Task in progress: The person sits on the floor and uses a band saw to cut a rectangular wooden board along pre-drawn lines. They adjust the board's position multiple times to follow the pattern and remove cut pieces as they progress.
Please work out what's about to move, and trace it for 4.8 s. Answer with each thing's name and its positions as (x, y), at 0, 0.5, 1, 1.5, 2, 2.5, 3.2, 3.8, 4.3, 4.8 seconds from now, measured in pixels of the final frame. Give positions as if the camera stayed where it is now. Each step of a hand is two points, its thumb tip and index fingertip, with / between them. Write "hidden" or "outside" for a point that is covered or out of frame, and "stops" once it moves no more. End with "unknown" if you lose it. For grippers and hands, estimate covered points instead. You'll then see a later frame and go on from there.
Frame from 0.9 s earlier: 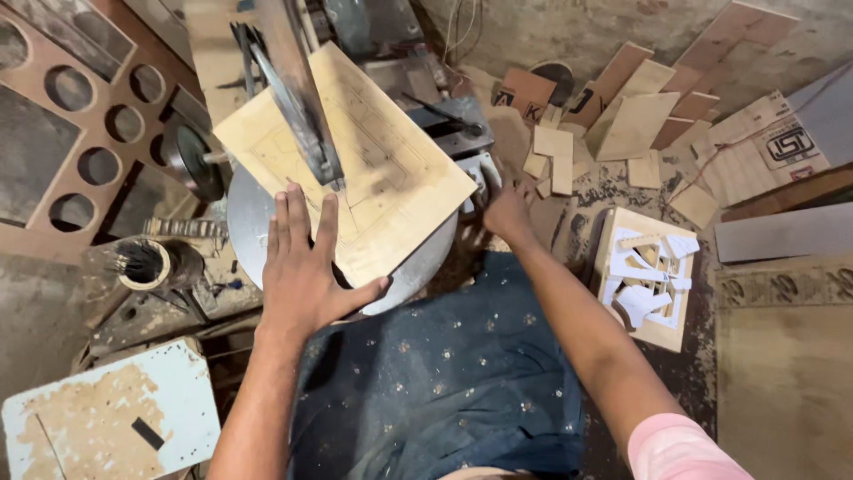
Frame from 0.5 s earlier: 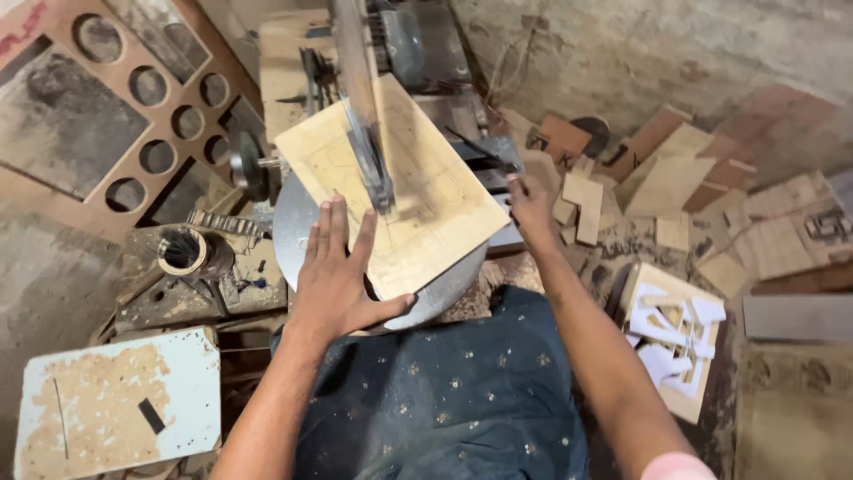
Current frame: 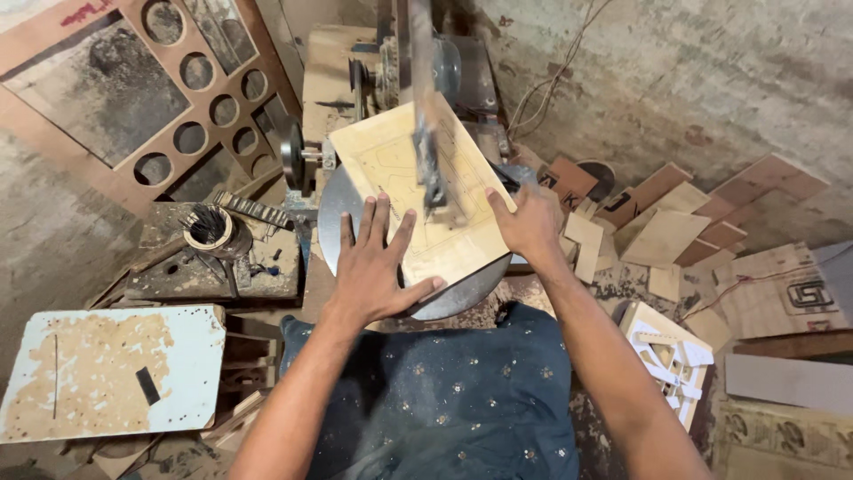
rectangular wooden board with drawn pattern: (420, 195) (429, 191) (438, 195) (468, 178) (462, 207) (422, 227) (429, 207) (413, 178) (407, 175) (403, 173)
small Y-shaped wooden cutout: hidden (411, 191) (348, 211) (289, 229) (160, 373) (176, 370) stops
left hand: (440, 282)/(408, 210) (432, 247)/(412, 210) (375, 202)/(369, 177) (284, 258)/(267, 254) (195, 361)/(135, 376) (412, 346)/(376, 272) (455, 326)/(399, 254) (427, 268)/(401, 196) (426, 266)/(392, 198) (426, 267)/(390, 198)
right hand: (489, 193)/(518, 197) (506, 182)/(524, 203) (510, 188)/(501, 208) (528, 195)/(522, 210) (531, 229)/(537, 235) (530, 252)/(536, 220) (465, 279)/(471, 240) (455, 252)/(457, 220) (455, 239)/(459, 220) (455, 242)/(460, 216)

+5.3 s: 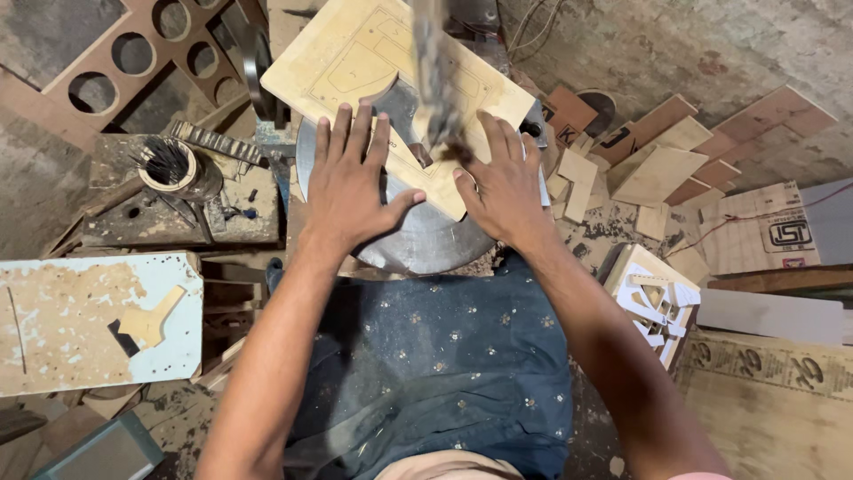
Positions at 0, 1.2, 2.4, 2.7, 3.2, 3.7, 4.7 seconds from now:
rectangular wooden board with drawn pattern: (401, 96) (405, 96) (399, 96) (395, 95) (393, 96) (390, 94) (381, 91)
left hand: (427, 194)/(381, 114) (472, 214)/(371, 146) (465, 218)/(363, 148) (464, 217)/(363, 148) (432, 201)/(399, 120) (430, 202)/(398, 118) (428, 195)/(393, 114)
right hand: (458, 177)/(459, 162) (456, 162)/(457, 119) (457, 182)/(458, 141) (451, 184)/(452, 146) (446, 183)/(451, 142) (447, 176)/(450, 137) (448, 168)/(457, 140)

